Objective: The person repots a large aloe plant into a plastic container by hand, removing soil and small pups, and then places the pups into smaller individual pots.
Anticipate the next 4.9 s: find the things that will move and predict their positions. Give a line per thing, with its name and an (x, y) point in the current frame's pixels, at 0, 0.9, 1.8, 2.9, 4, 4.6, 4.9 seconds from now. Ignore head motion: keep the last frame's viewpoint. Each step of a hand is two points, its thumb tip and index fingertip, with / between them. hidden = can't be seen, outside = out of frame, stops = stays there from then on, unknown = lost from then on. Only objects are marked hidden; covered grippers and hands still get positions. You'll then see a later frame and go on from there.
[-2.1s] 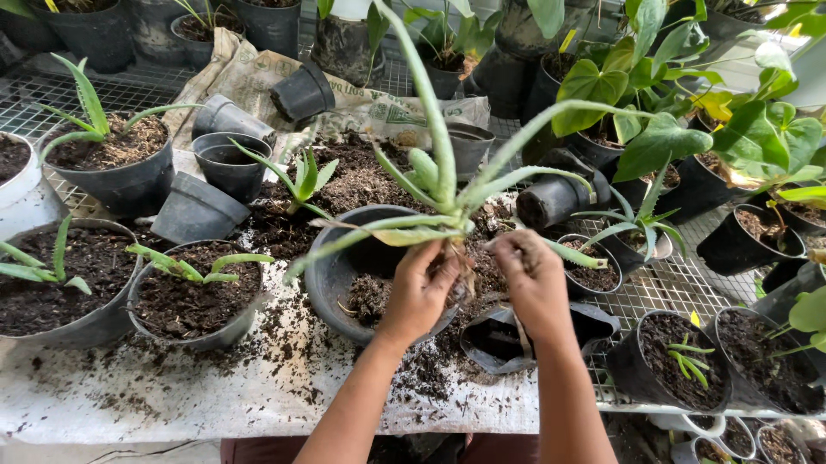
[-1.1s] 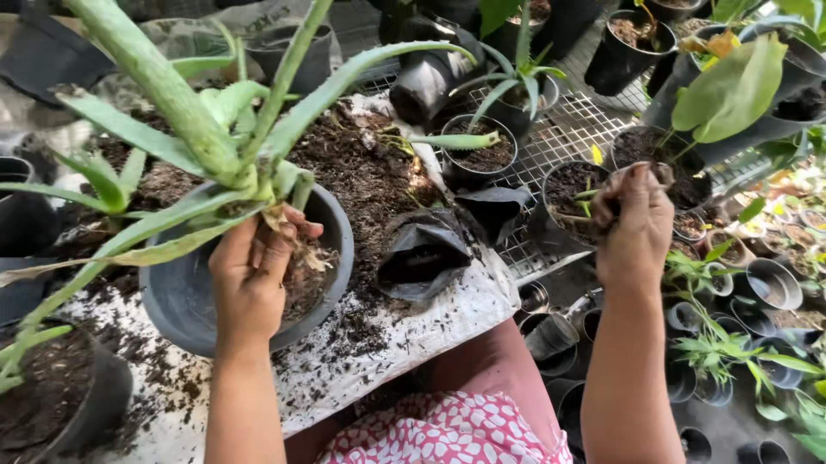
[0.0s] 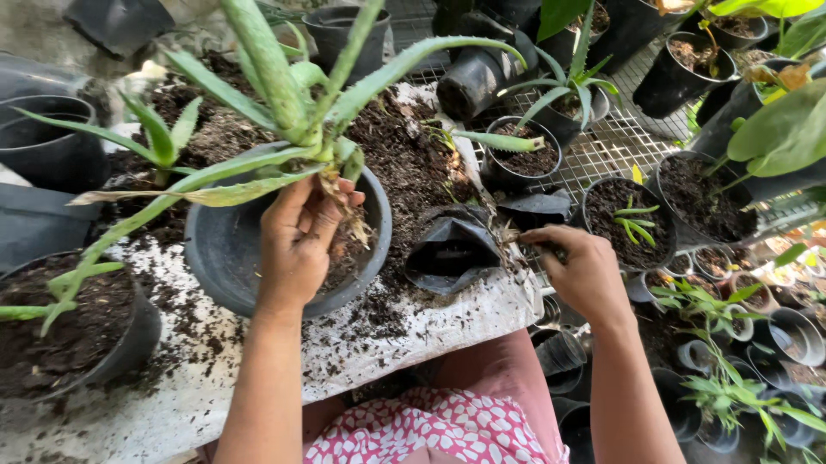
large aloe plant: (310, 133) (221, 113) (98, 9) (345, 109) (372, 148) (376, 153) (370, 159)
wilted aloe leaf with dry tip: (232, 193) (115, 197) outside (273, 157) (304, 154) (312, 149) (308, 156)
clump of dry roots and husks: (508, 245) (507, 240) (331, 159) hidden hidden hidden hidden
left hand: (338, 198)/(334, 164) (271, 187)/(265, 145) (190, 149)/(181, 93) (352, 183)/(349, 133) (351, 172)/(350, 171) (354, 213)/(349, 194) (343, 201)/(343, 202)
right hand: (542, 255)/(520, 234) (501, 274)/(507, 227) (320, 197)/(309, 180) (339, 170)/(329, 133) (370, 192)/(362, 170) (387, 185)/(377, 185) (371, 192)/(360, 194)

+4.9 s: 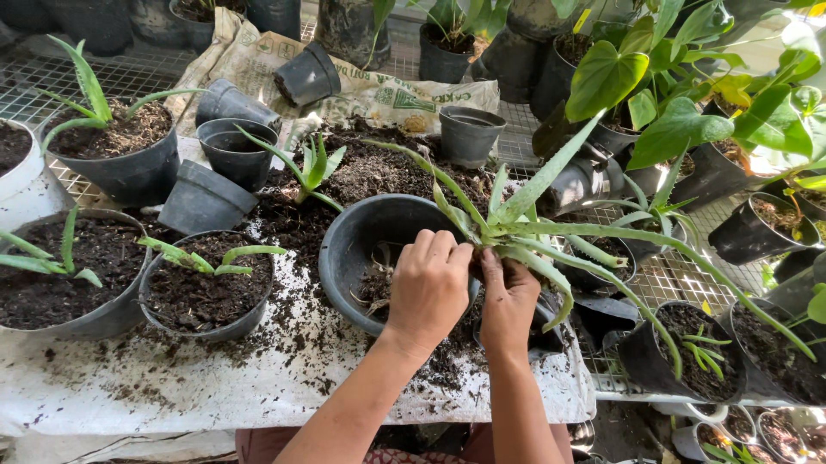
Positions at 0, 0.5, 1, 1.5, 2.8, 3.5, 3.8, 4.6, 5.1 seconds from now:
large aloe plant: (497, 224) (483, 220) (474, 225) (481, 222) (486, 227) (466, 219) (464, 214) (468, 202) (462, 203)
wilted aloe leaf with dry tip: (449, 210) (438, 214) (436, 219) (437, 210) (442, 214) (428, 211) (411, 206) (421, 195) (416, 199)
left hand: (467, 251)/(466, 252) (456, 248)/(458, 246) (446, 250)/(451, 245) (449, 248)/(448, 253) (453, 259)/(455, 260) (443, 240)/(443, 245) (431, 234)/(436, 231) (458, 258)/(451, 238) (448, 259)/(440, 235)
right hand: (489, 250)/(477, 250) (478, 233)/(470, 237) (468, 241)/(460, 247) (469, 237)/(468, 242) (474, 246)/(471, 244) (460, 239)/(458, 242) (453, 231)/(449, 233) (462, 225)/(456, 224) (458, 254)/(452, 243)

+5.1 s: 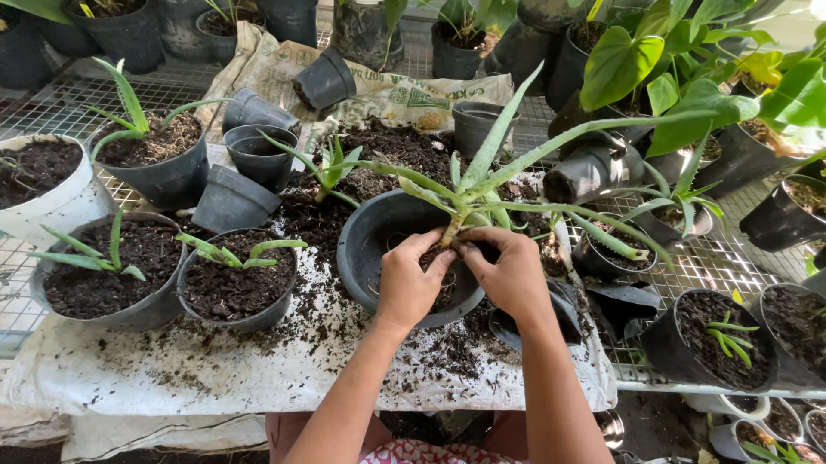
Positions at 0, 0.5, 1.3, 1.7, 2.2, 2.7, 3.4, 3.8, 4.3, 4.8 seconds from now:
large aloe plant: (469, 197) (478, 198) (446, 186) (411, 170) (437, 182) (459, 182) (441, 185) (414, 163) (444, 194) (487, 205)
thin limp aloe leaf: hidden hidden hidden hidden hidden hidden (447, 307) (484, 218) hidden hidden
wilted aloe leaf with dry tip: (423, 195) (429, 187) (398, 185) (349, 179) (380, 184) (407, 183) (388, 189) (354, 173) (376, 207) (429, 215)
left hand: (456, 252)/(448, 229) (454, 254)/(454, 230) (440, 236)/(430, 216) (411, 228)/(399, 206) (428, 239)/(420, 213) (447, 244)/(445, 218) (435, 251)/(436, 227) (420, 236)/(411, 210) (445, 260)/(436, 232) (456, 262)/(451, 234)
right hand: (466, 246)/(459, 236) (470, 250)/(459, 249) (492, 237)/(466, 228) (471, 260)/(461, 247) (449, 221)/(443, 207) (471, 222)/(469, 202) (454, 219)/(452, 202) (518, 245)/(534, 242) (452, 256)/(436, 221) (469, 244)/(475, 218)

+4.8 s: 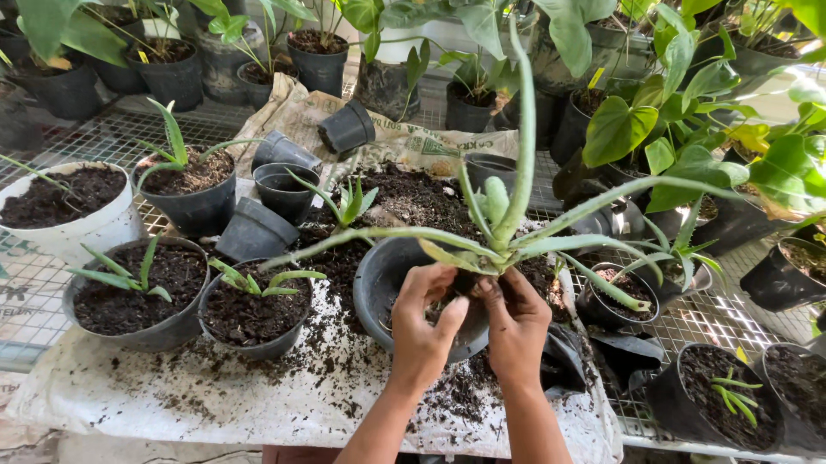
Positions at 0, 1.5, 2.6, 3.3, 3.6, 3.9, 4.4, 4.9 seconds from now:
large aloe plant: (499, 249) (489, 264) (486, 262) (521, 247) (523, 233) (593, 205) (600, 216) (503, 266)
wilted aloe leaf with dry tip: (445, 255) (445, 265) (452, 272) (428, 272) (421, 296) (417, 261) (416, 310) (416, 310)
left hand: (471, 300)/(466, 274) (478, 288)/(485, 277) (472, 292)/(468, 285) (461, 279)/(463, 286) (428, 310)/(424, 312) (406, 296)/(403, 263) (550, 348)/(520, 272) (557, 330)/(537, 247)
right hand: (482, 284)/(488, 260) (479, 307)/(481, 283) (480, 296)/(487, 284) (520, 289)/(516, 272) (524, 261)/(523, 258) (585, 238)/(583, 235) (583, 250)/(591, 231) (505, 307)/(519, 292)

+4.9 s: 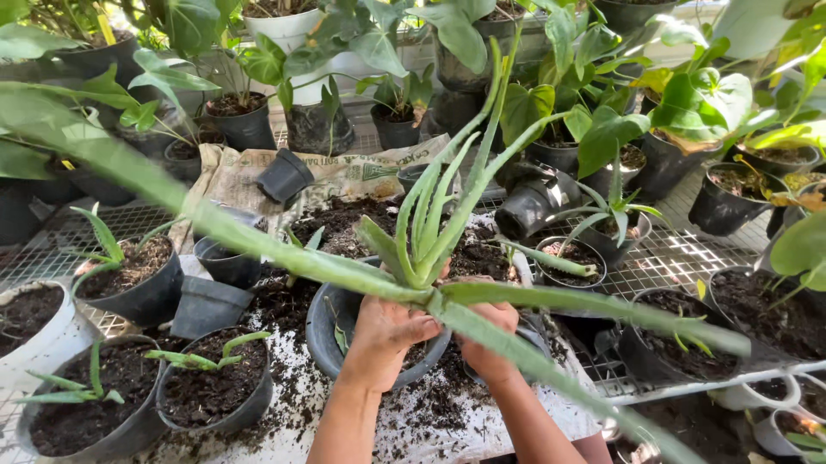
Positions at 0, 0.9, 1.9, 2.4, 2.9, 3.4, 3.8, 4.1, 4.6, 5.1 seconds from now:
large aloe plant: (419, 277) (274, 214) (200, 292) (266, 281) (298, 277) (298, 267) (271, 284) (261, 292) (248, 292) (252, 298)
crumpled black plastic nursery bag: (527, 349) (527, 349) (527, 349) (527, 349) (547, 314) (554, 318) (554, 318) (552, 322) (580, 337) (580, 337)
wilted aloe leaf with dry tip: (341, 335) (341, 335) (347, 337) (358, 349) stops
left hand: (456, 330)/(437, 252) (247, 211)/(267, 168) (181, 320)/(180, 270) (252, 303)/(263, 264) (290, 291)/(296, 259) (287, 286)/(290, 261) (257, 301)/(276, 267) (247, 310)/(258, 278) (229, 312)/(239, 276) (233, 318)/(249, 284)
right hand: (443, 312)/(452, 294) (501, 278)/(497, 258) (382, 291)/(381, 293) (414, 288)/(397, 280) (526, 348)/(510, 332) (453, 371)/(475, 313) (491, 351)/(496, 326) (550, 353)/(551, 316) (483, 336)/(515, 303) (471, 285)/(507, 270)

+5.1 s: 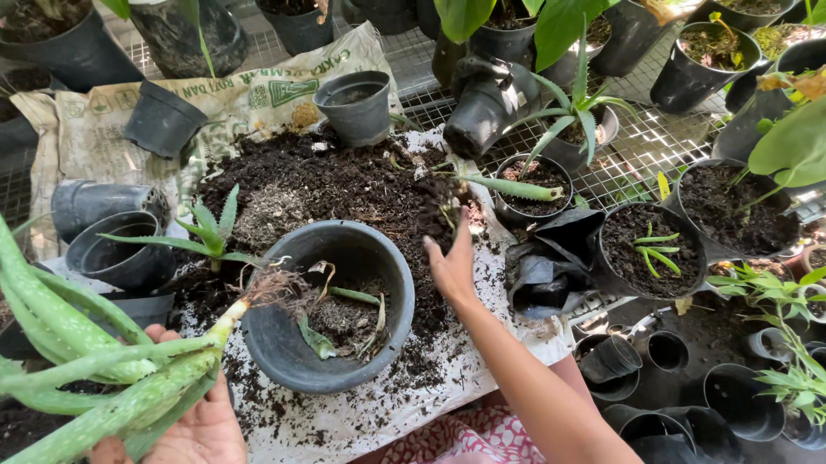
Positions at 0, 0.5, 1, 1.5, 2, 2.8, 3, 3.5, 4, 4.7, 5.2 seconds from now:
large aloe plant: (136, 367) (106, 377) (136, 360) (186, 340) (100, 203) (293, 195) (294, 206) stops
black pot with small aloe pups: (648, 251) (648, 251) (648, 251) (648, 251) (648, 251) (648, 251) (648, 251) (648, 251) (648, 251) (651, 286) (472, 295)
tiny aloe pup: hidden hidden hidden (429, 280) (429, 280) (453, 278) (463, 279) (483, 301) (544, 251) (303, 296) (374, 300)
left hand: (106, 427)/(126, 347) (91, 411)/(92, 354) (114, 415)/(133, 335) (171, 385)/(171, 318) (51, 217)/(49, 173) (324, 204)/(274, 167) (441, 316)/(431, 284) (483, 307)/(483, 298) (554, 262)/(553, 254) (332, 288)/(319, 278) (393, 300)/(390, 287)
right hand: (424, 240)/(462, 211) (427, 256)/(416, 237) (437, 187)/(439, 172) (460, 259)/(444, 255) (421, 267)/(408, 243) (468, 277)/(469, 263) (472, 284)/(481, 275) (483, 314)/(487, 307) (696, 282)/(698, 273) (712, 311)/(696, 294) (518, 292)/(510, 277)

